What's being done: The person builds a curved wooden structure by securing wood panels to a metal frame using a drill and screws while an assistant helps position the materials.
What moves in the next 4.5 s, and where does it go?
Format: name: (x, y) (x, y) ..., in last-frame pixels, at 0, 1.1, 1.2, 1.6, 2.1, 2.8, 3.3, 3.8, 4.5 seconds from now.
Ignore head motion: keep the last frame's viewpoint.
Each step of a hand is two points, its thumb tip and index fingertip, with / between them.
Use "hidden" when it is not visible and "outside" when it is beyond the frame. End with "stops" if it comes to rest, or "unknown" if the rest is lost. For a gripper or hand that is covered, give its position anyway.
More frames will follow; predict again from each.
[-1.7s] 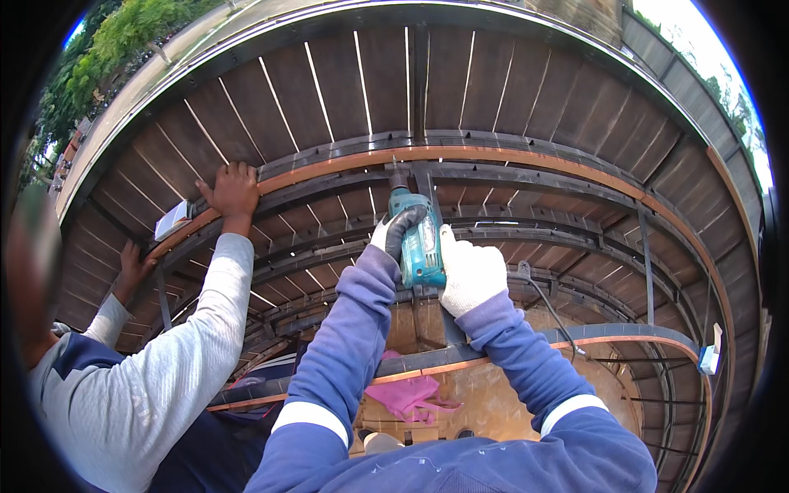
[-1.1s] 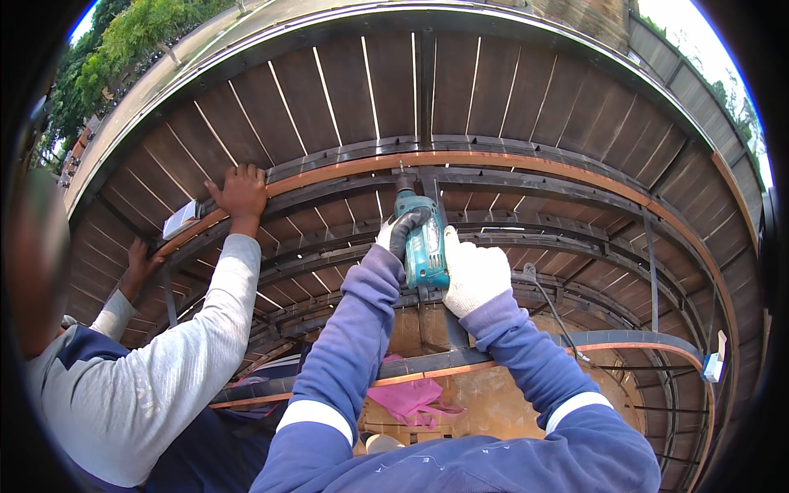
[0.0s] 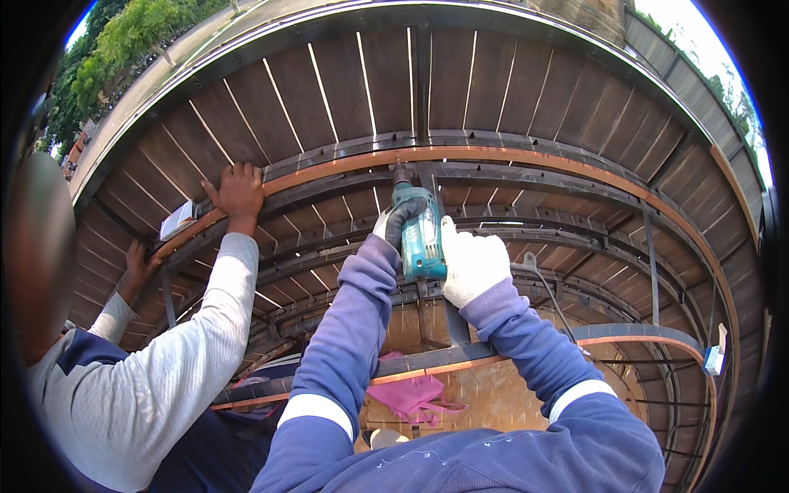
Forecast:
teal corded electric drill: (420, 234) (427, 237) (432, 240) (454, 263) (403, 264) (431, 427) (461, 439) (444, 446) (449, 444)
open blue and white box of screws: (714, 359) (714, 359) (714, 359) (714, 359) (714, 359) (709, 356) (693, 330) (663, 320) (655, 315)
left hand: (417, 204)/(423, 203) (427, 199)/(434, 198) (430, 201)/(437, 200) (458, 237)/(464, 224) (397, 222)/(412, 228) (416, 416)/(415, 398) (458, 433)/(454, 422) (446, 434)/(441, 424) (443, 436)/(438, 428)
right hand: (450, 262)/(450, 221) (462, 285)/(469, 233) (467, 293)/(477, 240) (533, 320)/(555, 297) (519, 328)/(541, 294) (703, 356)/(704, 359) (684, 355)/(688, 347) (657, 349)/(660, 342) (667, 316)/(665, 311)

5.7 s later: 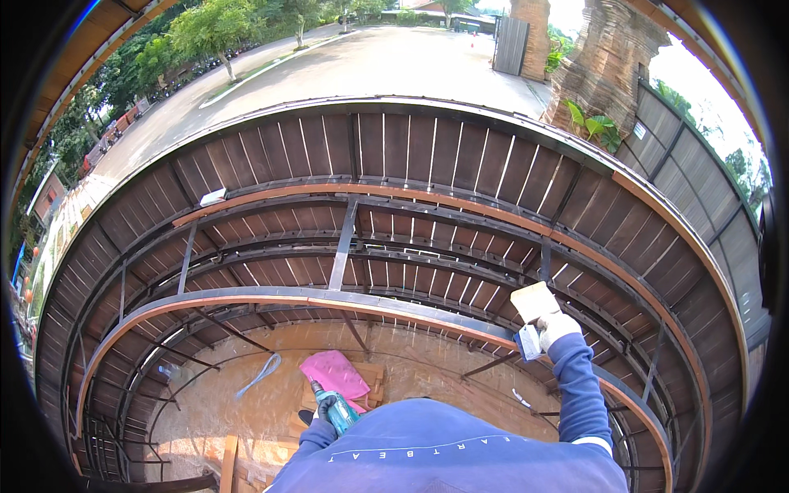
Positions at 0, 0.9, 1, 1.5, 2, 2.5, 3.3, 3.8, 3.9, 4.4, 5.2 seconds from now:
teal corded electric drill: (337, 413) (350, 393) (355, 396) (357, 397) (358, 400) (355, 397) (326, 345) (269, 268) (264, 253) (267, 243) (267, 244)
small metal screw: hidden hidden hidden (374, 358) (375, 360) (369, 357) (278, 268) (255, 210) (256, 202) (261, 200) (261, 200)
left hand: (335, 395)/(335, 391) (362, 408)/(348, 375) (367, 415)/(352, 377) (372, 415)/(358, 378) (371, 416)/(357, 380) (370, 413)/(355, 378) (318, 332)/(321, 318) (267, 250)/(281, 251) (264, 234)/(276, 236) (268, 227)/(279, 229) (268, 228)/(279, 231)
right hand: (539, 331)/(540, 327) (431, 338)/(425, 309) (412, 344)/(405, 314) (394, 351)/(379, 323) (389, 355)/(376, 328) (379, 353)/(367, 323) (363, 377)/(345, 332) (289, 292)/(281, 263) (276, 277)/(274, 250) (275, 265)/(275, 240) (275, 265)/(274, 239)

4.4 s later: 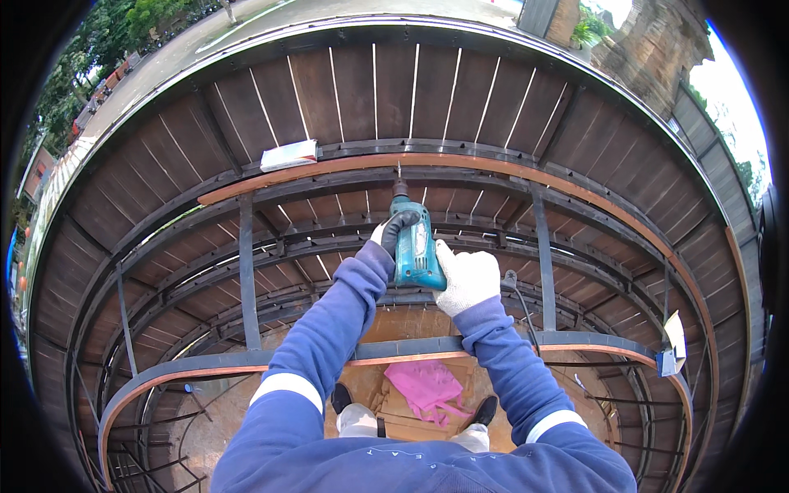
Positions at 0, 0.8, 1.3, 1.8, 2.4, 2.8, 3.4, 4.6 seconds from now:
right hand: (440, 284)/(442, 245) (444, 286)/(443, 245) (440, 282)/(445, 241) (435, 281)/(441, 258) (436, 281)/(441, 264) (437, 282)/(441, 262) (438, 279)/(443, 261) (434, 277)/(438, 254)

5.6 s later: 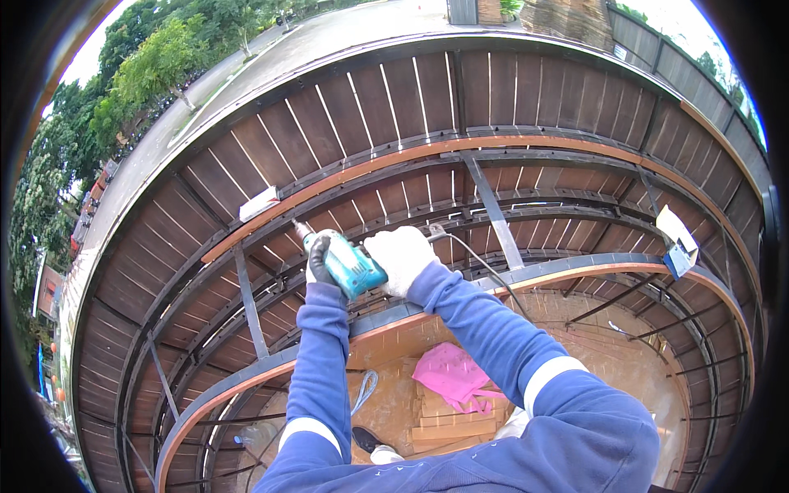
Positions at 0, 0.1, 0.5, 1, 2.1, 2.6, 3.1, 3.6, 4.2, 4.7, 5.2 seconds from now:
teal corded electric drill: (346, 264) (334, 295) (331, 309) (315, 316) (335, 317) (339, 313) (321, 315) (329, 319) (354, 303) (366, 297) (346, 317)
left hand: (323, 240)/(335, 234) (305, 271)/(321, 264) (302, 289)/(320, 278) (282, 299)/(294, 282) (302, 303)/(314, 286) (309, 298)/(321, 283) (293, 297)/(313, 282) (297, 301)/(311, 282) (331, 288)/(324, 273) (355, 286)/(342, 270) (326, 302)/(327, 286)
right hand: (381, 278)/(375, 254) (391, 292)/(383, 259) (574, 356)/(580, 335) (672, 227)/(670, 226) (664, 232)/(663, 229) (683, 229)/(685, 227) (698, 231)/(698, 224) (692, 226)/(693, 214) (537, 426)/(529, 422) (411, 295)/(389, 292) (416, 261)/(407, 252)

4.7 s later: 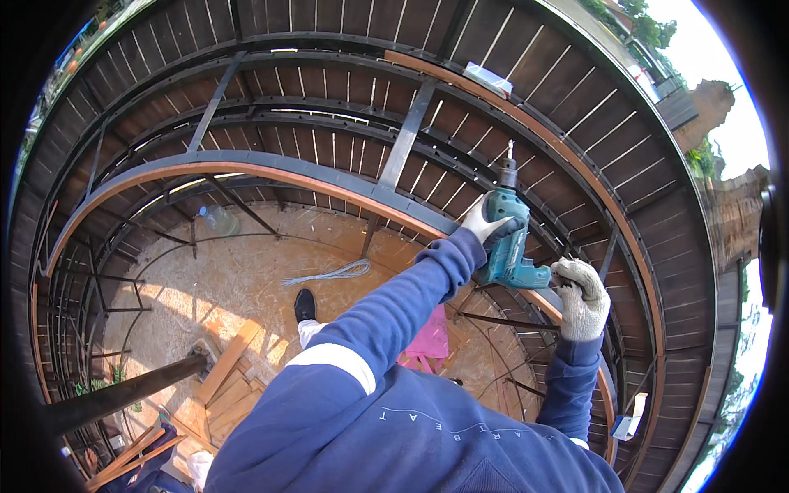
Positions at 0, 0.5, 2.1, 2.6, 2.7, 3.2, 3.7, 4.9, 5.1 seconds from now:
teal corded electric drill: (507, 237) (486, 234) (472, 396) (467, 385) (467, 386) (510, 405) (562, 456) (589, 379) (585, 381)
open blue and white box of screws: (626, 425) (626, 425) (626, 425) (626, 425) (626, 425) (626, 425) (626, 425) (631, 441) (629, 468)
small metal screw: hidden hidden (544, 390) (541, 383) (553, 372) (590, 327) (621, 416) (636, 331) (632, 331)
left hand: (516, 223)/(508, 199) (494, 211)/(492, 197) (467, 419)/(491, 377) (464, 410)/(481, 363) (469, 408)/(482, 362) (525, 390)/(537, 363) (574, 453)/(580, 438) (607, 368)/(602, 360) (605, 366)/(598, 363)
right hand: (567, 283)/(564, 268) (544, 250)/(547, 240) (558, 399)/(554, 380) (545, 385)/(545, 374) (545, 389)/(558, 360) (488, 446)/(530, 416) (538, 471)/(570, 464) (615, 439)/(614, 439) (608, 468)/(608, 468)

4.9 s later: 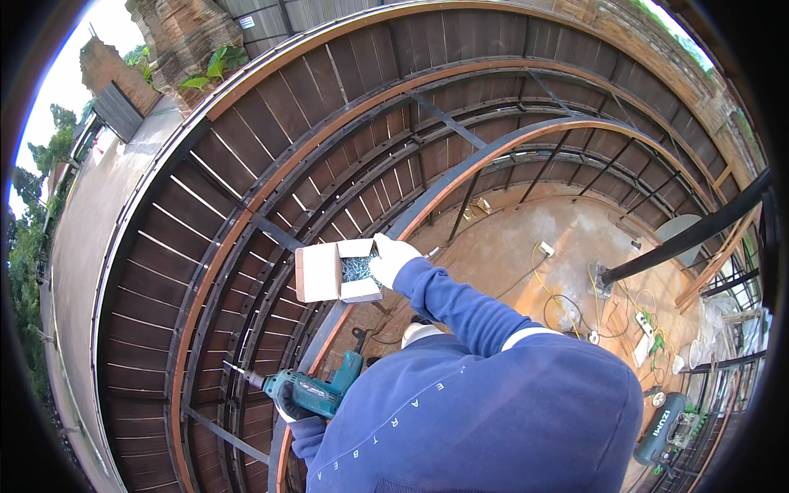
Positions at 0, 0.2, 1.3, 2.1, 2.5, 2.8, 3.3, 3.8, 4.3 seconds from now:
teal corded electric drill: (308, 393) (315, 387) (323, 386) (309, 407) (310, 399) (315, 397) (325, 379) stops
open blue and white box of screws: (356, 271) (414, 209) (479, 145) (472, 135) stops
small metal screw: (229, 365) (234, 366) (240, 370) (234, 366) (236, 359) (236, 361) (243, 359) (245, 351) (243, 351)
left hand: (283, 386)/(284, 373) (285, 382)/(290, 371) (298, 384)/(293, 374) (276, 396)/(288, 385) (280, 392)/(288, 377) (286, 390)/(292, 375) (306, 374)/(296, 367) (305, 363)/(293, 356) (304, 362)/(296, 356)
right hand: (375, 258)/(378, 247) (433, 207)/(435, 198) (496, 147)/(497, 148) (513, 261)/(512, 269) (500, 301)/(502, 308) (481, 270)/(486, 271) (367, 239)/(348, 222) (359, 250)/(355, 243) (359, 250)/(354, 244)

